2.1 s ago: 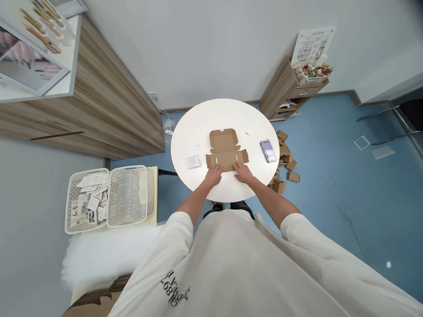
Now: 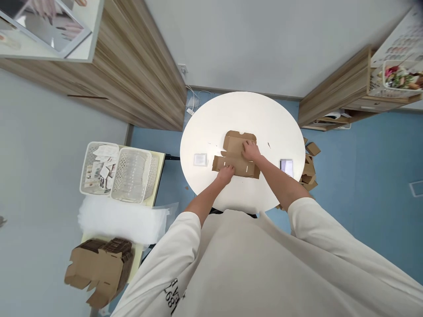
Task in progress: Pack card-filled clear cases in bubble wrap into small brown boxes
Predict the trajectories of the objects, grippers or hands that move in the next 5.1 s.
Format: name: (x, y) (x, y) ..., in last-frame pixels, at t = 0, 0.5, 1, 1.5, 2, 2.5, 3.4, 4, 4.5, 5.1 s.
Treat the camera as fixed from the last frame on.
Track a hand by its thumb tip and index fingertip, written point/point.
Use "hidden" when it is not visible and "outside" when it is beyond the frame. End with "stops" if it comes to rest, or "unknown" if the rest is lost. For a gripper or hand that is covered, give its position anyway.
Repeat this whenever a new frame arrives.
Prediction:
left hand: (228, 176)/(233, 172) (229, 175)/(236, 166) (230, 174)/(235, 169) (224, 174)/(230, 165) (217, 170)/(220, 162) (220, 169)/(220, 160) (224, 173)/(227, 170) (227, 179)/(230, 166) (225, 182)/(231, 165) (224, 184)/(231, 168)
right hand: (242, 151)/(243, 145) (239, 153)/(243, 146) (237, 167)/(240, 159) (237, 177)/(240, 171) (238, 178)/(240, 172) (237, 179)/(240, 172) (237, 182)/(240, 173) (237, 181)/(240, 173) (248, 179)/(250, 168) (250, 178)/(248, 168)

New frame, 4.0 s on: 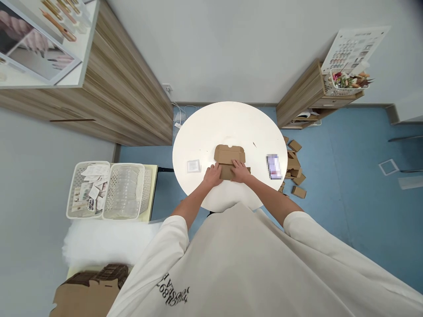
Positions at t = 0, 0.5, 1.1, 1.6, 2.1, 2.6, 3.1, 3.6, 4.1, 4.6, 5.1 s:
card-filled clear case in bubble wrap: (194, 166) (194, 166) (194, 166) (194, 166) (194, 166) (194, 166) (193, 166) (195, 166) (223, 170) (229, 177) (227, 177)
left hand: (221, 180)/(222, 168) (220, 183)/(223, 167) (218, 186)/(223, 169) (218, 186)/(222, 170) (217, 186)/(223, 171) (218, 187)/(223, 170) (193, 168)/(190, 166) (195, 167)/(190, 167) (218, 172)/(216, 169) (225, 175)/(227, 173) (213, 168)/(211, 164)
right hand: (231, 181)/(232, 173) (240, 177)/(241, 167) (242, 175)/(239, 168) (237, 175)/(238, 174) (238, 177)/(236, 171) (233, 185)/(232, 170) (234, 184)/(232, 169) (234, 184)/(232, 169) (234, 184)/(232, 170) (234, 184)/(232, 170) (238, 173)/(242, 163)

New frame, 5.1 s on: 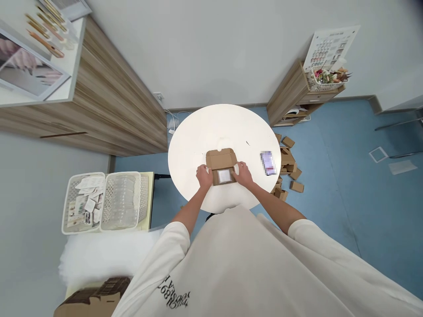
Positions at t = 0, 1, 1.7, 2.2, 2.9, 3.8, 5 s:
left hand: (209, 169)/(207, 166) (209, 161)/(211, 165) (212, 175)/(212, 171) (211, 187)/(214, 178) (211, 173)/(210, 168) (210, 173)/(212, 168) (212, 181)/(212, 169)
right hand: (234, 172)/(237, 162) (235, 156)/(233, 162) (229, 174)/(230, 168) (231, 185)/(229, 176) (233, 174)/(231, 167) (233, 173)/(231, 164) (231, 178)/(230, 166)

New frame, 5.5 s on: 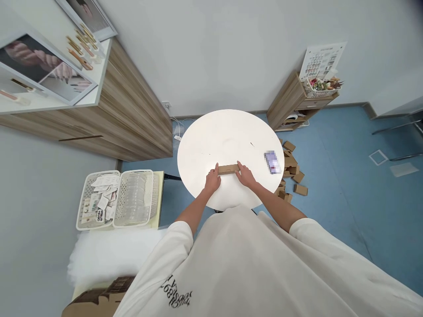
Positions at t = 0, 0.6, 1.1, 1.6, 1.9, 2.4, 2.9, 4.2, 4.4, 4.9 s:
brown cardboard box: (228, 169) (226, 178) (226, 177) (242, 176) (267, 174) (314, 168) (317, 169) hidden hidden hidden
left hand: (219, 177)/(218, 165) (217, 192)/(220, 182) (219, 191)/(221, 182) (235, 189)/(236, 180) (258, 186)/(259, 177) (305, 179)/(306, 170) (309, 178)/(308, 169) (238, 192)/(236, 181) (218, 199)/(215, 188) (189, 207)/(186, 197)
right hand: (237, 171)/(238, 163) (236, 186)/(235, 181) (236, 187)/(234, 183) (249, 187)/(249, 184) (274, 186)/(276, 177) (320, 179)/(328, 170) (317, 182)/(317, 174) (250, 184)/(246, 176) (228, 193)/(224, 184) (200, 194)/(195, 190)

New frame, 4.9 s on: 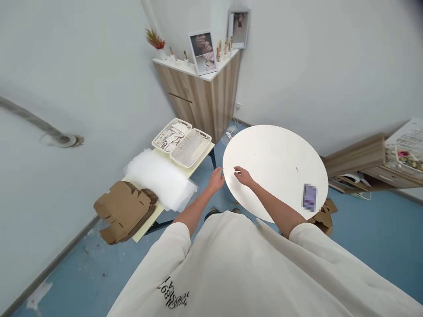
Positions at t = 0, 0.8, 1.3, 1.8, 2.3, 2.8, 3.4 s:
empty clear plastic case: hidden hidden hidden (191, 149) (216, 150) (259, 169) (260, 180)
left hand: (223, 175)/(224, 168) (187, 163)/(192, 158) (184, 164)/(190, 159) (183, 163)/(189, 159) (211, 153)/(213, 146) (255, 172)/(257, 166) (258, 180)/(259, 177)
right hand: (236, 172)/(233, 168) (197, 158)/(195, 157) (192, 158)/(192, 159) (194, 153)/(192, 151) (222, 152)/(221, 149) (264, 170)/(263, 168) (266, 182)/(262, 180)

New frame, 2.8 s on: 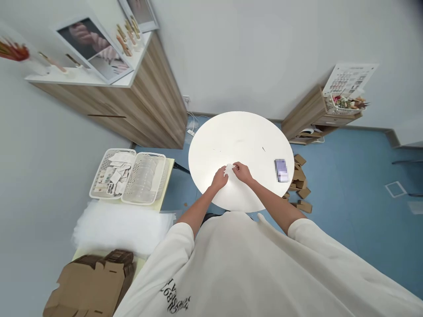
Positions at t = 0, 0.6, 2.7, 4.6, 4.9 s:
empty clear plastic case: (229, 169) (235, 177) (238, 172) (238, 176) (237, 176)
left hand: (226, 175)/(227, 167) (233, 180)/(233, 175) (235, 171)/(235, 170) unknown
right hand: (234, 169)/(233, 166) (242, 177)/(237, 177) (245, 170)/(242, 174) (243, 174)/(238, 173) (239, 175)/(237, 173)

